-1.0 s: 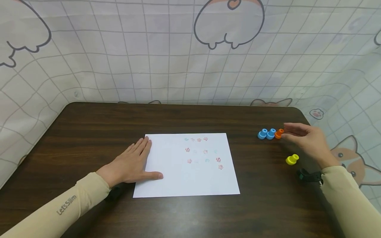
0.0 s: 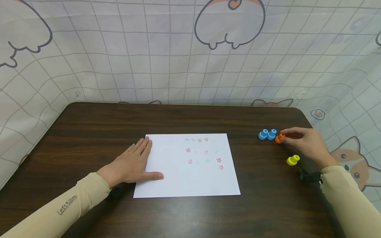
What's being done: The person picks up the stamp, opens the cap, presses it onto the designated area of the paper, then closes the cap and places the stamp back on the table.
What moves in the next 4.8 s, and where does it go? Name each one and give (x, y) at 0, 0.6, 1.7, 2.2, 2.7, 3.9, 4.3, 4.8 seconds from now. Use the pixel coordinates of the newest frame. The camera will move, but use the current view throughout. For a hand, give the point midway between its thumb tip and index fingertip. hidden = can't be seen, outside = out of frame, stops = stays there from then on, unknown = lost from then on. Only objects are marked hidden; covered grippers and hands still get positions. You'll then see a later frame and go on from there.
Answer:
orange stamp: (280, 138) (281, 137) (287, 133) (286, 131) (282, 130) (262, 127) (251, 127) (242, 126)
orange stamp cap: (278, 141) (278, 141) (283, 137) (282, 135) (279, 134) (258, 131) (248, 131) (238, 130)
right hand: (276, 135) (276, 137) (282, 133) (281, 131) (277, 130) (258, 127) (248, 127) (240, 126)

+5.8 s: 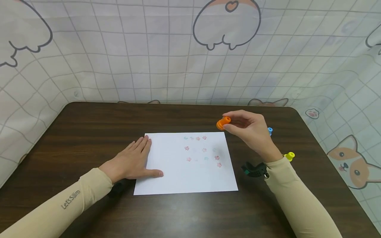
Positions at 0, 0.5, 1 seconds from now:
left hand: (158, 155) (158, 151) (167, 125)

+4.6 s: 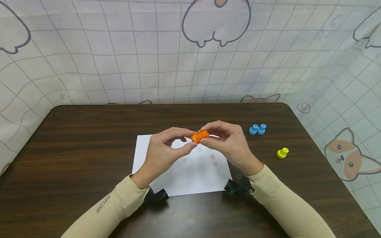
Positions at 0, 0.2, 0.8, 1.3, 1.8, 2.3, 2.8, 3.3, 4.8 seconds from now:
orange stamp: (202, 136) (202, 134) (213, 131) (216, 135) (215, 139) (212, 144) (211, 148) (208, 156) (205, 163)
orange stamp cap: (195, 138) (193, 137) (189, 137) (181, 138) (177, 140) (176, 144) (176, 144) (176, 144) (178, 148)
left hand: (194, 140) (193, 139) (188, 138) (180, 139) (177, 142) (177, 144) (177, 144) (178, 145) (179, 148)
right hand: (200, 135) (201, 134) (211, 131) (215, 134) (214, 138) (211, 143) (209, 148) (207, 154) (203, 162)

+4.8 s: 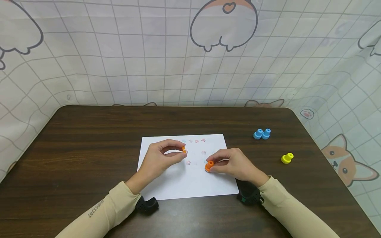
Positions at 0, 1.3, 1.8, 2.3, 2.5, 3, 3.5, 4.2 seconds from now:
orange stamp: (210, 166) (208, 166) (209, 167) (208, 167) (209, 165) (217, 156) (220, 151) (227, 145)
orange stamp cap: (184, 150) (184, 150) (184, 151) (183, 151) (183, 151) (184, 152) (186, 148) (198, 146)
left hand: (184, 150) (185, 150) (185, 151) (185, 151) (184, 151) (185, 152) (187, 149) (199, 146)
right hand: (207, 164) (207, 165) (207, 165) (206, 166) (208, 163) (215, 156) (219, 151) (224, 144)

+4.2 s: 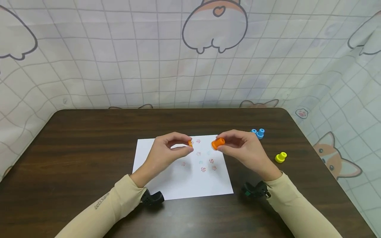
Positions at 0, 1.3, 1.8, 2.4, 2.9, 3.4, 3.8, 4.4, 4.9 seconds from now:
orange stamp: (218, 143) (222, 141) (218, 143) (216, 143) (216, 143) (215, 143) (215, 143) (221, 142) (238, 138)
orange stamp cap: (190, 144) (210, 146) (209, 147) (209, 145) (209, 145) (209, 145) (209, 145) (215, 144) (232, 141)
left hand: (191, 144) (208, 146) (208, 146) (208, 145) (208, 145) (208, 145) (208, 145) (195, 140) (171, 142)
right hand: (216, 142) (219, 140) (216, 143) (214, 143) (213, 143) (213, 143) (213, 143) (220, 141) (236, 138)

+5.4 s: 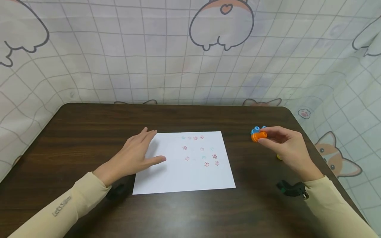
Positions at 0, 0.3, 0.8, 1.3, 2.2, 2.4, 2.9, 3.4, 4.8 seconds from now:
orange stamp: (260, 136) (266, 141) (269, 148) (272, 151) (273, 153) stops
orange stamp cap: (254, 138) (260, 143) (265, 151) (268, 154) (271, 157) stops
left hand: (161, 143) (158, 147) (157, 152) (158, 153) (156, 155) stops
right hand: (257, 136) (262, 140) (265, 148) (268, 150) (271, 150) (272, 149) (273, 143) (273, 131) (259, 124)

